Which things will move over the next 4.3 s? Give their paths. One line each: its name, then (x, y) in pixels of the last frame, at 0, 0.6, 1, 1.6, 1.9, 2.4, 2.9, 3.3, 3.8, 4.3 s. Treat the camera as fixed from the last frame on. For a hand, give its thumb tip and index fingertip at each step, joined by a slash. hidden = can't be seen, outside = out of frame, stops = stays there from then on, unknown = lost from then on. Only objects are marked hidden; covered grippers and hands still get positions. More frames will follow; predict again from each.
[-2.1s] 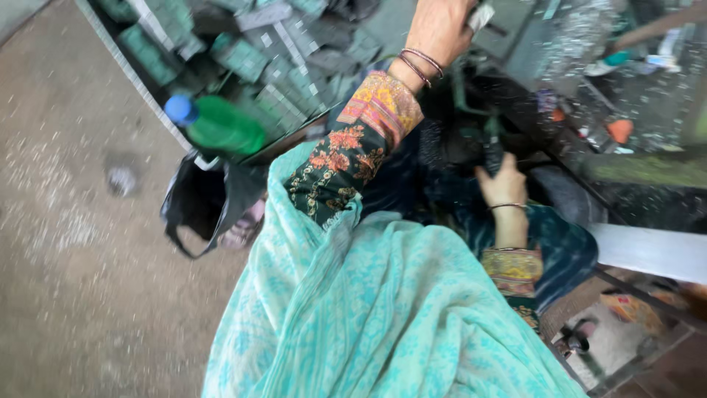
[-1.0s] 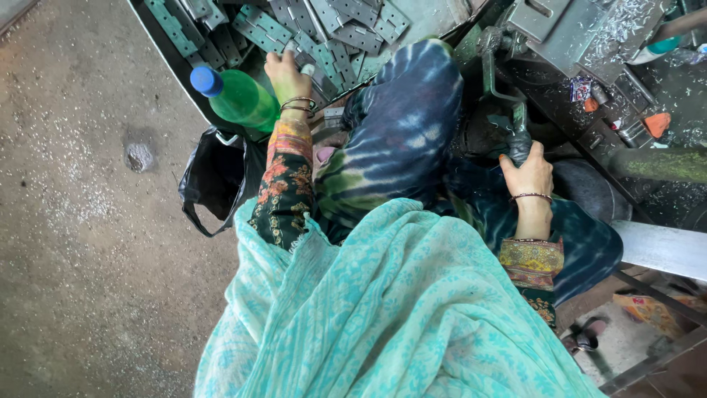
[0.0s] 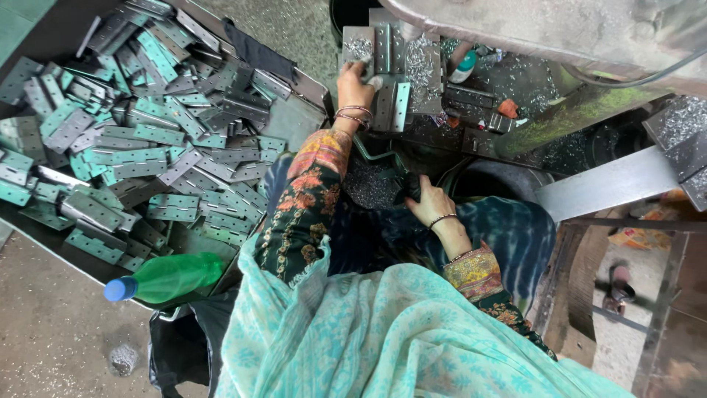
metal crank lever with black grip: (395, 160) (396, 164) (396, 173) (396, 164) (395, 175) (397, 170) (397, 169) (393, 173) (396, 160) (401, 163)
perforated steel hinge: (391, 107) (387, 95) (387, 82) (388, 82) (390, 77) (386, 72) (389, 62) (388, 58) (387, 50) hidden
left hand: (383, 77)/(369, 52) (387, 112)/(381, 109) (381, 111)/(379, 106) (385, 108)/(384, 102) (385, 103)/(386, 94) (386, 92)/(380, 92) (389, 99)/(383, 90) (388, 93)/(382, 84) (390, 91)/(384, 76) (385, 128)/(383, 113)
right hand: (408, 200)/(424, 174) (404, 199)/(422, 177) (401, 210)/(417, 186) (409, 203)/(425, 177) (400, 205)/(416, 185) (406, 207)/(421, 186) (399, 203)/(416, 183) (397, 208)/(413, 187) (406, 198)/(422, 181) (408, 196)/(425, 178)

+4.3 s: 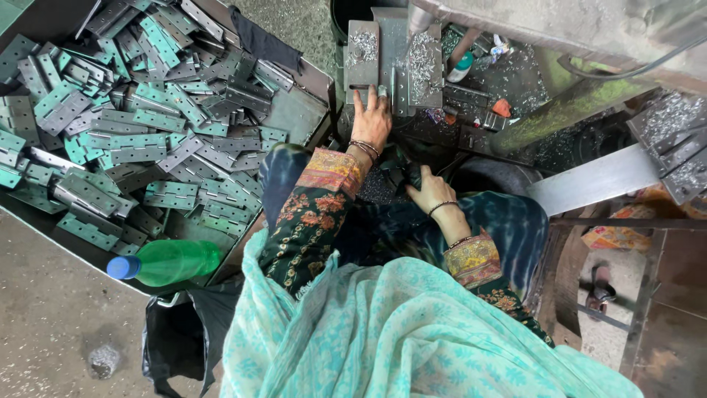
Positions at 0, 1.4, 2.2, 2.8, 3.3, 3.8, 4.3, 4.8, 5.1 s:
metal crank lever with black grip: (401, 155) (387, 150) (393, 159) stops
perforated steel hinge: (393, 91) (388, 90) (386, 78) (390, 77) (391, 66) (390, 67) (389, 64) (391, 55) (388, 55)
left hand: (386, 120)/(384, 105) (389, 113)/(381, 110) (383, 106)/(380, 104) (386, 104)/(382, 101) (388, 85)/(383, 81) (384, 105)/(382, 101) (383, 104)/(382, 101) (385, 86)/(382, 85) (386, 93)/(381, 89)
right hand: (407, 188)/(424, 170) (394, 132)/(396, 110) (396, 199)/(410, 169) (392, 201)/(407, 179) (400, 196)/(416, 168) (401, 195)/(417, 168) (395, 196)/(411, 174) stops

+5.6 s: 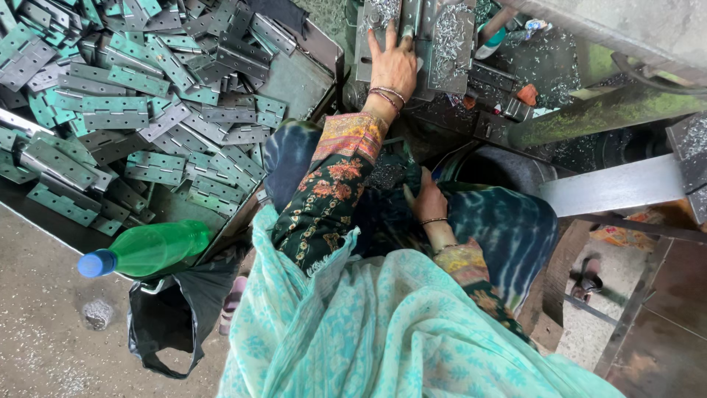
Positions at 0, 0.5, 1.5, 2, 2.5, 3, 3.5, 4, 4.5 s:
perforated steel hinge: (213, 196) (215, 184) (219, 165) (207, 151) (426, 64) (414, 46) (413, 40) (412, 38) (412, 31)
left hand: (412, 62)/(406, 56) (381, 75)/(385, 50) (204, 169)/(201, 160) (197, 141)/(201, 130) (411, 91)/(429, 72) (404, 97)/(409, 80) (406, 85)/(416, 67) (407, 77)/(399, 69) (405, 70)/(402, 56)

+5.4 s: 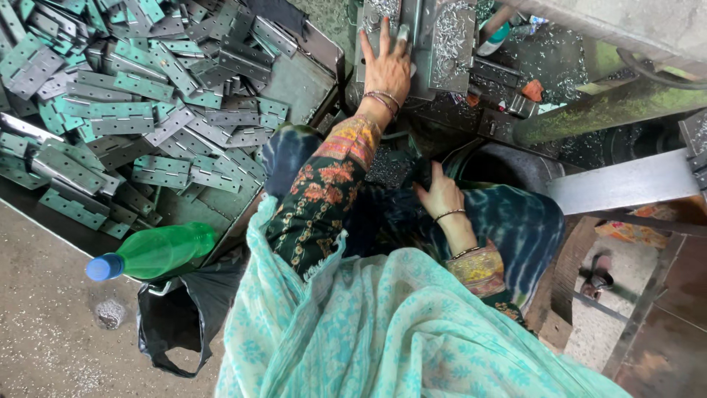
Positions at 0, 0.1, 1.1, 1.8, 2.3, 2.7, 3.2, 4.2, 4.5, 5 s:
perforated steel hinge: hidden hidden (410, 65) (418, 74) (421, 79) (412, 56) (411, 50) (408, 50) (409, 46) (409, 43)
left hand: (411, 64)/(404, 51) (413, 62)/(404, 49) (401, 101)/(396, 96) (414, 87)/(410, 76) (394, 65)/(394, 42) (413, 92)/(400, 80) (412, 81)/(400, 71) (399, 80)/(397, 67) stops
right hand: (415, 185)/(434, 162) (417, 185)/(436, 162) (414, 179)/(434, 160) (429, 144)/(443, 127) (436, 108)/(436, 87) (425, 138)/(430, 113) (408, 186)/(427, 155) stops

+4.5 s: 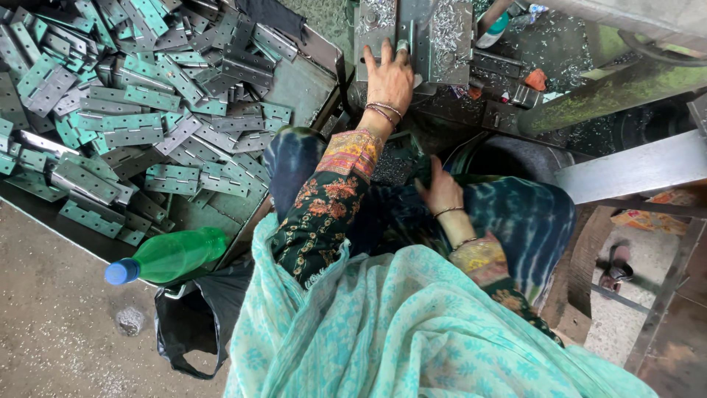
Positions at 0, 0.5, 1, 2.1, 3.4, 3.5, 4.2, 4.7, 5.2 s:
perforated steel hinge: (412, 44) (411, 41) (413, 32) (414, 16) (422, 3) stops
perforated steel hinge: hidden hidden hidden hidden (249, 158) (250, 157) (248, 164) (316, 88) (420, 61)
left hand: (405, 77)/(402, 68) (404, 79)/(402, 68) (407, 70)/(403, 61) (413, 62)/(403, 53) (250, 164)/(239, 150) (249, 162)/(239, 146) (232, 154)/(222, 140) (303, 96)/(311, 74) (414, 101)/(432, 80)

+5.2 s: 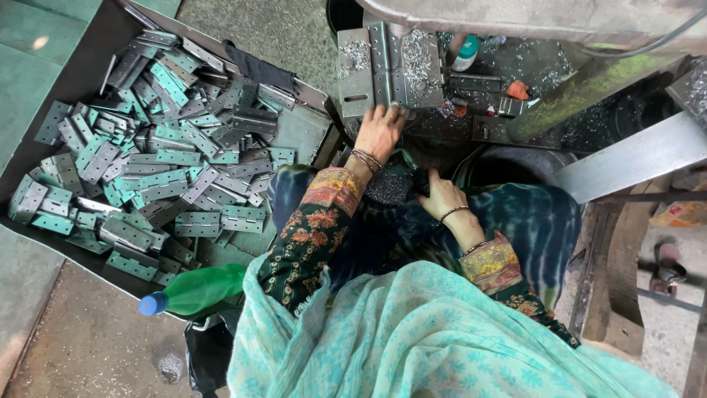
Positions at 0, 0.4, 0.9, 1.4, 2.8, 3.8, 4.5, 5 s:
perforated steel hinge: (390, 94) (386, 86) (389, 83) (387, 80) (385, 70) (382, 59) hidden hidden
left hand: (391, 128)/(404, 108) (390, 112)/(381, 108) (385, 113)/(383, 110) (384, 109)/(381, 100) (385, 102)/(381, 89) (379, 91)/(379, 76) (386, 107)/(378, 104) (388, 105)/(381, 82)
right hand: (418, 198)/(433, 169) (416, 199)/(432, 172) (419, 202)/(435, 178) (416, 203)/(430, 178) (415, 207)/(430, 184) (409, 204)/(425, 180) (412, 197)/(430, 178) (416, 200)/(431, 177)

